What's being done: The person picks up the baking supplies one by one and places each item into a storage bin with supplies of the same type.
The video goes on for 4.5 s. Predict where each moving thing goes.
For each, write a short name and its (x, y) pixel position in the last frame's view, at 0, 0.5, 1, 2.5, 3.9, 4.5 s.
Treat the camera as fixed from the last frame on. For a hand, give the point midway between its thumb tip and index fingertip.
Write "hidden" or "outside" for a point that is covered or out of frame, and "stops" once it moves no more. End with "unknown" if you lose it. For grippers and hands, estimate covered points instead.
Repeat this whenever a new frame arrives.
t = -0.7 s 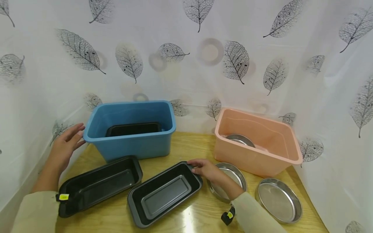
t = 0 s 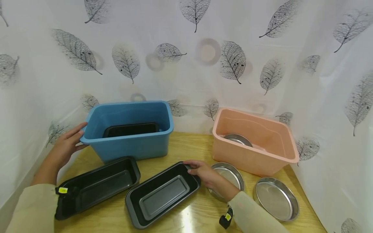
black rectangular loaf pan: (163, 195) (163, 195) (163, 193) (163, 193) (157, 141) (144, 119)
right hand: (184, 168) (184, 168) (185, 167) (188, 168) (191, 127) (177, 108)

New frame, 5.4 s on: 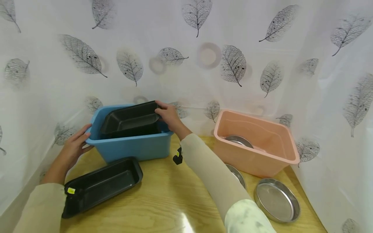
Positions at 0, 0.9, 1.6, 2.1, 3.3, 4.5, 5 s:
black rectangular loaf pan: (132, 121) (133, 125) (133, 127) (133, 131) stops
right hand: (155, 105) (146, 109) (146, 112) (146, 108) (158, 125) (138, 166) (132, 167)

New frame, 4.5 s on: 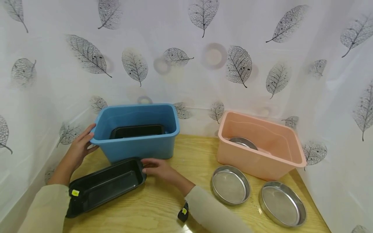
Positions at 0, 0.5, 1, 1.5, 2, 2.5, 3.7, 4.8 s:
black rectangular loaf pan: (106, 187) (106, 187) (106, 188) (106, 187) (109, 185) (117, 185) (135, 171) (130, 145)
right hand: (141, 166) (136, 168) (134, 166) (135, 165) (139, 165) (147, 165) (165, 152) (163, 128)

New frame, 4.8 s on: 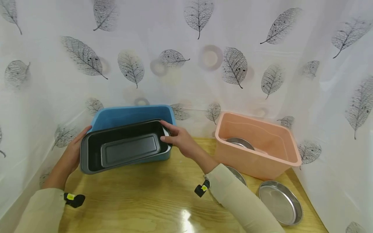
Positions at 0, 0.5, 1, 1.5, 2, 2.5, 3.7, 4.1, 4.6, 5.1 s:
black rectangular loaf pan: (126, 146) (130, 131) (134, 121) (132, 124) (133, 125) (133, 127) (133, 132) stops
right hand: (160, 129) (159, 117) (162, 110) (157, 111) (154, 112) (150, 115) (149, 114) (147, 114) (149, 119) (161, 122)

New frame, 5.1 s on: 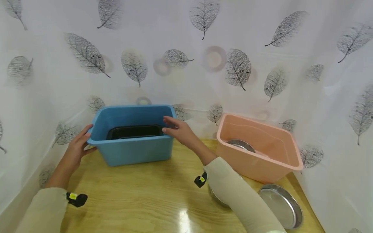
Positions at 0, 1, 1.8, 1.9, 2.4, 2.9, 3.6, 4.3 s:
round steel flour sieve: (223, 191) (223, 191) (223, 191) (223, 191) (223, 191) (223, 191) (223, 191) (232, 186)
left hand: (90, 128) (85, 129) (131, 133) (140, 136) (173, 151) (192, 159) (206, 169) (215, 174)
right hand: (163, 122) (214, 125) (270, 138) (275, 140) (296, 148) (301, 157) (298, 159) (297, 158)

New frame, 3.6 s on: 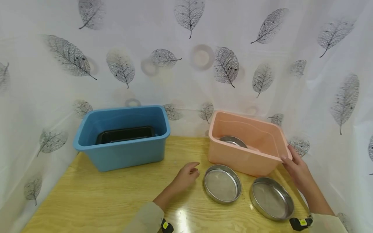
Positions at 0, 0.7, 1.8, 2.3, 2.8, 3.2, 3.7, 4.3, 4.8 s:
round steel flour sieve: (222, 184) (224, 183) (221, 188) (218, 190) (218, 189) (216, 188) (217, 190) (223, 178) (227, 158)
left hand: (200, 167) (209, 172) (206, 174) (206, 174) (207, 175) (204, 174) (204, 178) (204, 167) (207, 148)

